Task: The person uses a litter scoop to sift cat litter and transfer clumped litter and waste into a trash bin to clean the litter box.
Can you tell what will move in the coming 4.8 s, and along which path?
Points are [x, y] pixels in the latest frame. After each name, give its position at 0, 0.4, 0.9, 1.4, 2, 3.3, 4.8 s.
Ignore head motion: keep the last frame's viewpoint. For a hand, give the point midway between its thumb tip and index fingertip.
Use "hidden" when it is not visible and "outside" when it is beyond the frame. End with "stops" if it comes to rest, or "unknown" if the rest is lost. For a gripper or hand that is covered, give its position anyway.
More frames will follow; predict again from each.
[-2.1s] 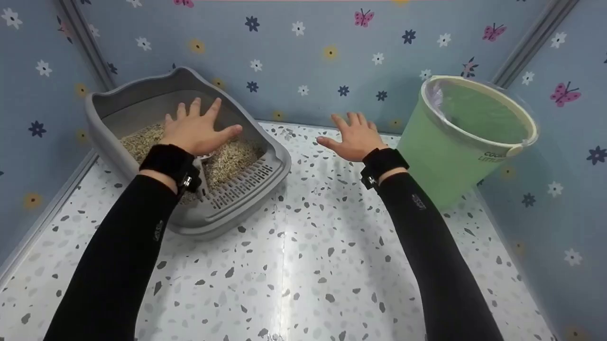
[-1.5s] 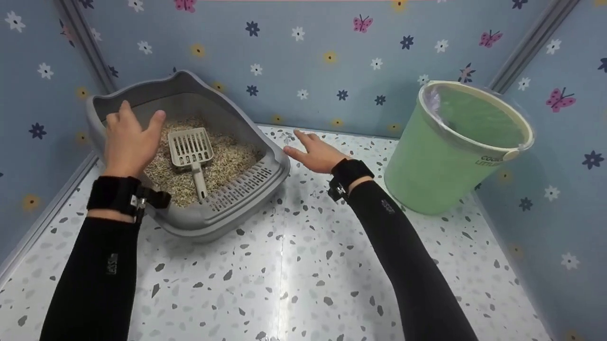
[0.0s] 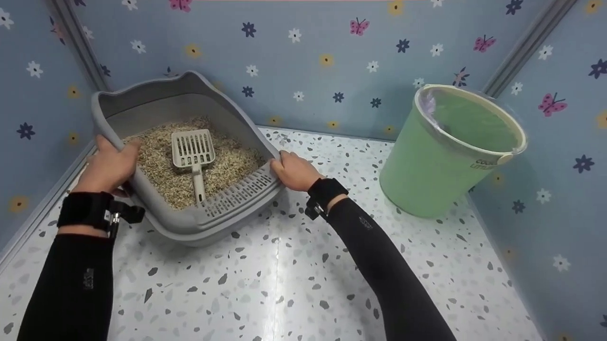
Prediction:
gray litter box: [190, 159] [203, 163] [216, 164] [221, 166] [240, 169] [254, 172] [268, 175]
left hand: [108, 129] [129, 122] [145, 122] [152, 118] [176, 117] [193, 133] [212, 137]
right hand: [269, 156] [280, 169] [280, 163] [282, 162] [298, 175] [309, 172] [324, 183]

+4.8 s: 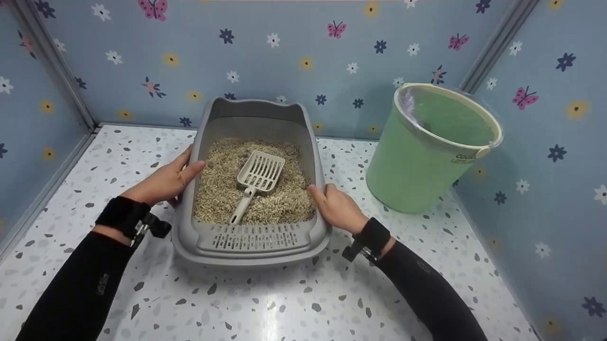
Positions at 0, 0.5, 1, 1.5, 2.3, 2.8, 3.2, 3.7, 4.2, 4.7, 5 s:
white slotted litter scoop: [260, 173] [260, 173] [260, 173] [254, 165] [246, 164] [249, 163] [262, 154] [291, 171] [298, 186] [296, 192] [290, 190]
left hand: [194, 146] [185, 161] [191, 168] stops
right hand: [310, 186] [312, 172] [258, 188] [237, 201] [249, 195] [273, 161] [289, 144] [305, 137] [297, 147] [297, 159] [301, 164]

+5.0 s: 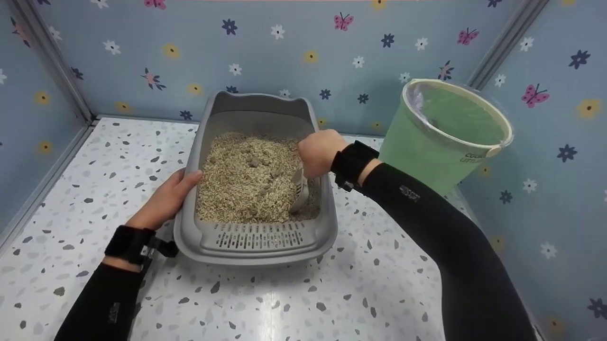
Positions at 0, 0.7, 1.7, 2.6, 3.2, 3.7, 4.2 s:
white slotted litter scoop: [300, 190] [288, 190] [269, 191] [241, 190] [226, 187] stops
right hand: [307, 161] [298, 167] [281, 181] [260, 188] [249, 183] [249, 183] [246, 178]

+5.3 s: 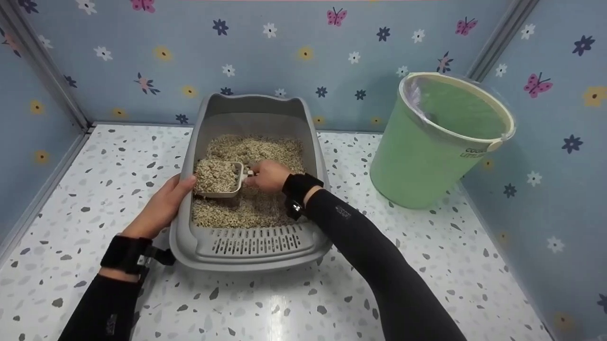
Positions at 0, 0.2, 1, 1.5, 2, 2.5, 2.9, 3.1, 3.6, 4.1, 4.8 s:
white slotted litter scoop: [221, 178] [223, 173] [230, 157] [235, 141] [244, 135] [244, 137] [248, 139] [258, 141] [272, 148] [269, 152] [294, 165]
right hand: [246, 177] [243, 175] [252, 165] [259, 153] [266, 148] [268, 148] [277, 149] [287, 151] [302, 159] [302, 161] [318, 168]

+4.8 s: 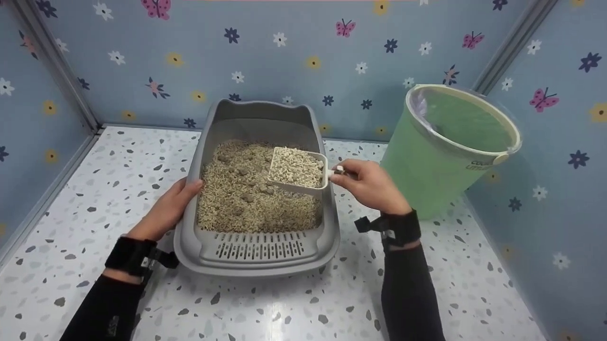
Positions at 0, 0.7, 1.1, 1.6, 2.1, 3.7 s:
white slotted litter scoop: [300, 171] [294, 180] [285, 180] [288, 179] [292, 185] hidden
right hand: [324, 176] [318, 181] [315, 182] stops

